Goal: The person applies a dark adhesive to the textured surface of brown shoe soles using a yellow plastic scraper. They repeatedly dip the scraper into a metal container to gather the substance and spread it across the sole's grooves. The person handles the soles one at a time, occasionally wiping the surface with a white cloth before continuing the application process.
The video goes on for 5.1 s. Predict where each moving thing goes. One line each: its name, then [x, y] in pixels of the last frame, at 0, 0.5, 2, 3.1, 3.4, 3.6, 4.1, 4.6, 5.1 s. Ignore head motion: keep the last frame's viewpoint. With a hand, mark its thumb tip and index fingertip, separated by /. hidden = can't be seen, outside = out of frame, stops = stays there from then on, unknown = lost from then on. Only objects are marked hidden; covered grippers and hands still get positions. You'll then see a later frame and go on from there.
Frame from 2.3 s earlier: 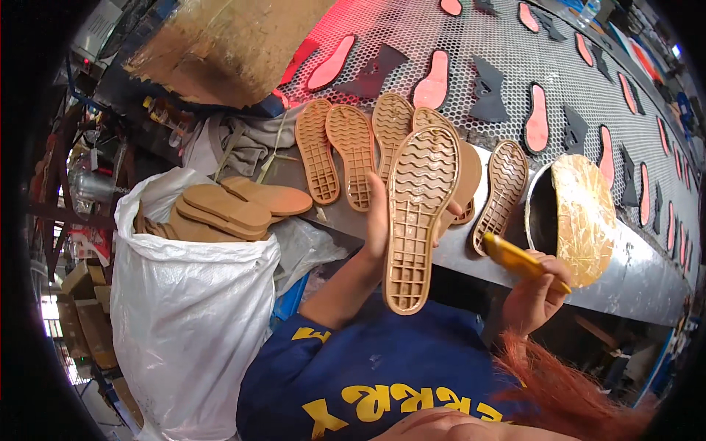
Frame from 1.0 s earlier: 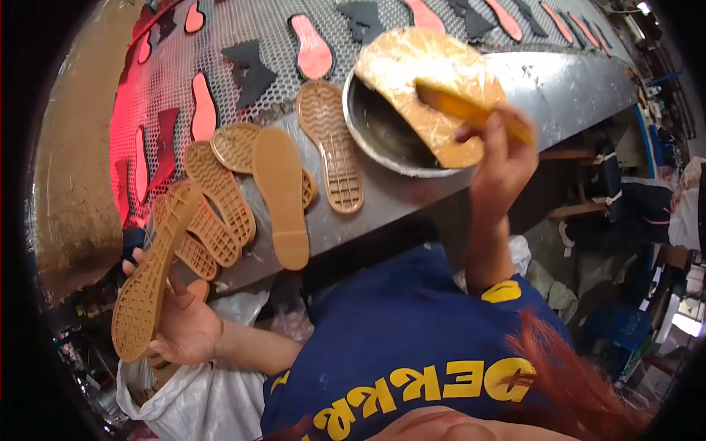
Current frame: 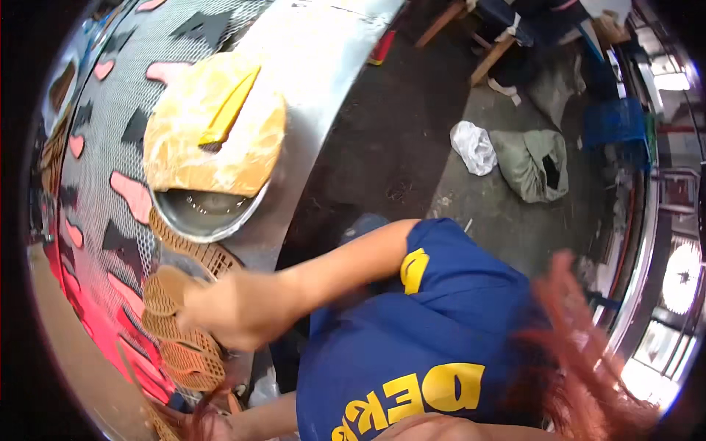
brown rubber shoe sole: [149, 408] [193, 436] outside [201, 409] [196, 402] [196, 395] [183, 422] [95, 371] hidden
brown rubber shoe sole: [180, 287] [180, 287] [173, 301] [204, 296] stops
left hand: outside outside outside [253, 419]/[197, 421] [256, 413]/[195, 427] [257, 410]/[199, 425] [231, 428]/[183, 440] [114, 381]/[103, 388] unknown
right hand: [213, 340]/[194, 324] [250, 342]/[230, 345] [216, 335]/[201, 353] [203, 357]/[216, 366] [183, 338]/[203, 353] [185, 331]/[203, 348] [213, 318]/[193, 308] [203, 63]/[183, 84] unknown

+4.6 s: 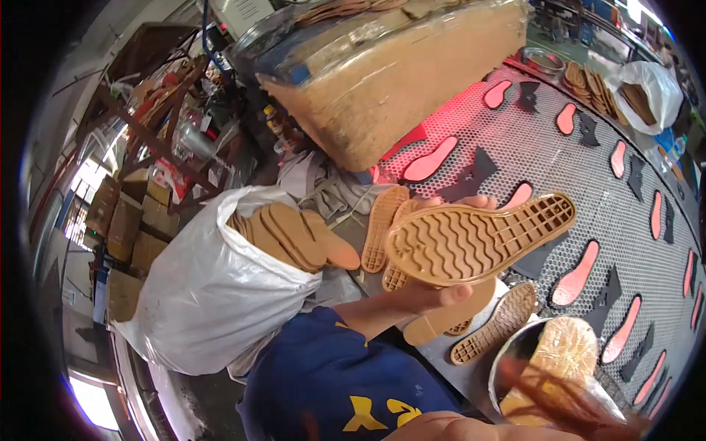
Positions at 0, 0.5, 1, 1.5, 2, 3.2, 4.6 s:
brown rubber shoe sole: [480, 238] [654, 213] hidden outside outside outside [475, 291]
stained white cloth: hidden hidden hidden [417, 316] [417, 316] [435, 381] hidden
left hand: [467, 293]/[448, 201] [633, 268]/[581, 111] unknown

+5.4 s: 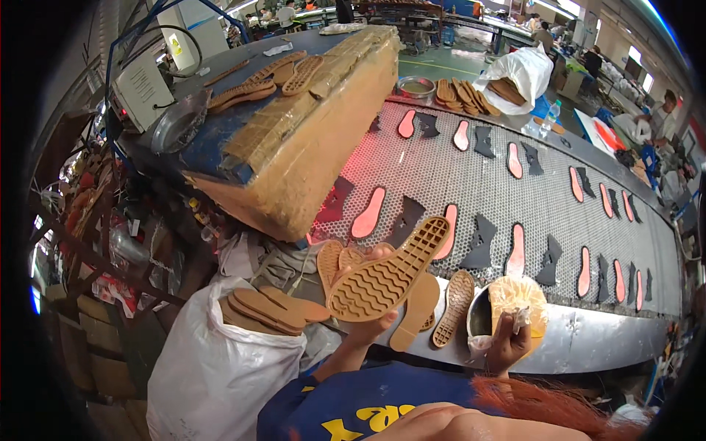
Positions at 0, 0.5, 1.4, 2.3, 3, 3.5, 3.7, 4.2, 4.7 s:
brown rubber shoe sole: [392, 276] [400, 358] [396, 371] [384, 356] [378, 346] [364, 342] [354, 347] [380, 340] [362, 340]
stained white cloth: [505, 329] [473, 393] [443, 358] [417, 372] [422, 381] [456, 383] [459, 379] [504, 393] [557, 341]
left hand: [396, 315]/[359, 259] [407, 405]/[378, 367] [406, 420]/[383, 386] [380, 403]/[368, 357] [372, 382]/[360, 339] [342, 359]/[340, 326] [314, 345]/[339, 322] [353, 314]/[388, 314] [335, 316]/[365, 305]
right hand: [507, 318]/[505, 318] [468, 383]/[476, 379] [437, 353]/[439, 351] [400, 373]/[407, 369] [425, 357]/[415, 368] [469, 362]/[459, 373] [474, 363]/[462, 365] [521, 386]/[534, 364] [562, 353]/[577, 352]

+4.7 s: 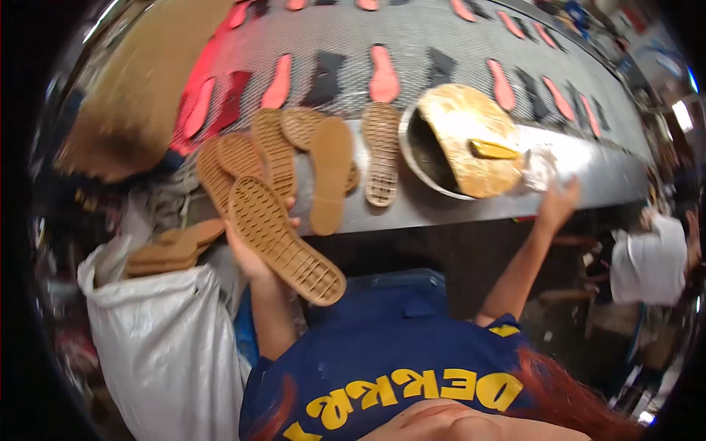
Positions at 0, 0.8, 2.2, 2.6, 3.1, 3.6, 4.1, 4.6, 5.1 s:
brown rubber shoe sole: [282, 243] [257, 252] [296, 186] [296, 179] [295, 171] stops
brown rubber shoe sole: [330, 174] [333, 162] [419, 126] [342, 179] [270, 213] [274, 218] [301, 211] [329, 210] [346, 212]
yellow plastic scraper brush: [494, 150] [494, 150] [494, 150] [494, 150] [486, 150] [493, 158] [438, 167] [454, 152] [399, 171]
left hand: [221, 219]/[256, 187] [201, 257]/[231, 208] [240, 179]/[262, 157] [283, 231]/[315, 181] [242, 224]/[273, 192] [244, 226]/[275, 197] [276, 229]/[311, 206] [298, 226]/[338, 215] [297, 221]/[350, 210]
right hand: [554, 180]/[571, 176] [335, 227]/[318, 216] [438, 196]/[492, 164] [380, 257]/[425, 200] [506, 163]/[512, 144] [502, 167]/[506, 161] [441, 164]/[442, 158] [474, 149]/[465, 145] [411, 202]/[413, 179]

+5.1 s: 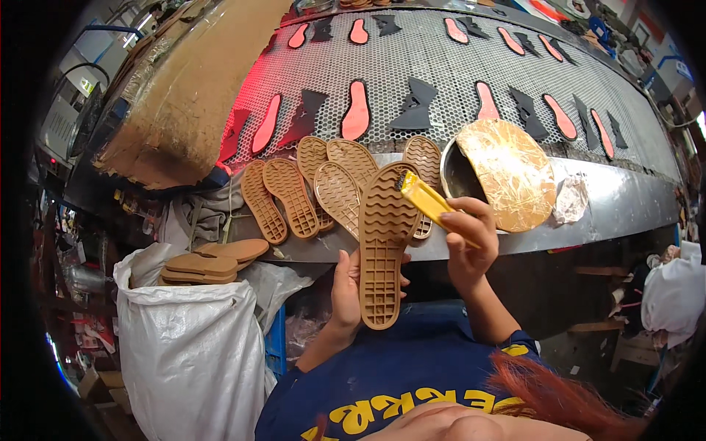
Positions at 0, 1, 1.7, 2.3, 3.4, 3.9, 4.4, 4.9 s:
brown rubber shoe sole: [385, 243] [377, 245] [361, 232] [374, 239] [359, 226] [326, 257] [328, 260] [337, 263]
yellow plastic scraper brush: [437, 206] [381, 243] [375, 295] [383, 286] [480, 185] [468, 198] [407, 226] [366, 255]
left hand: [338, 248]/[389, 241] [322, 254]/[378, 242] [301, 239]/[363, 218] [317, 232]/[377, 221] [331, 240]/[364, 218] [360, 273]/[296, 223] [365, 277]/[304, 232] [379, 275]/[325, 229]
right hand: [446, 237]/[449, 214] [410, 273]/[415, 248] [410, 320]/[412, 300] [429, 276]/[421, 274] [503, 187]/[497, 183] [489, 193]/[481, 190] [437, 250]/[433, 234] [390, 291]/[395, 262]

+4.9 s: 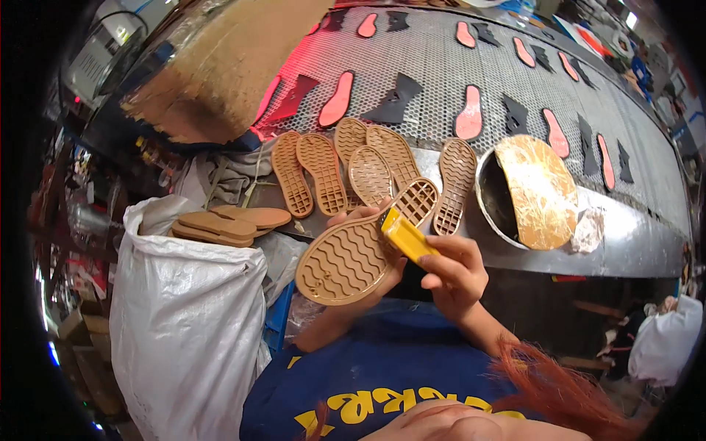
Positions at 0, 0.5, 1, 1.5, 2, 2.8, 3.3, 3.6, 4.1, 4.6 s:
brown rubber shoe sole: [366, 245] [371, 242] [387, 243] [399, 250] [359, 234] [389, 240] [379, 250] [371, 245] [346, 201] [302, 162]
yellow plastic scraper brush: [410, 239] [372, 255] [356, 274] [359, 277] [408, 215] [401, 263] [420, 230] [385, 303] [434, 265] [482, 237]
left hand: [405, 265]/[362, 209] [389, 254]/[353, 207] [376, 256]/[369, 216] [366, 243]/[393, 215] [329, 223]/[380, 216] [354, 222]/[396, 229] [350, 221]/[403, 218] [340, 217]/[390, 214] [301, 189]/[345, 178] [288, 221]/[284, 214]
right hand: [415, 282]/[425, 255] [375, 310]/[388, 281] [363, 341]/[369, 310] [379, 335]/[384, 302] [429, 234]/[434, 224] [406, 259]/[400, 254] [422, 242]/[413, 226] [388, 301]/[374, 295] [439, 265]/[436, 262] [490, 236]/[487, 229]

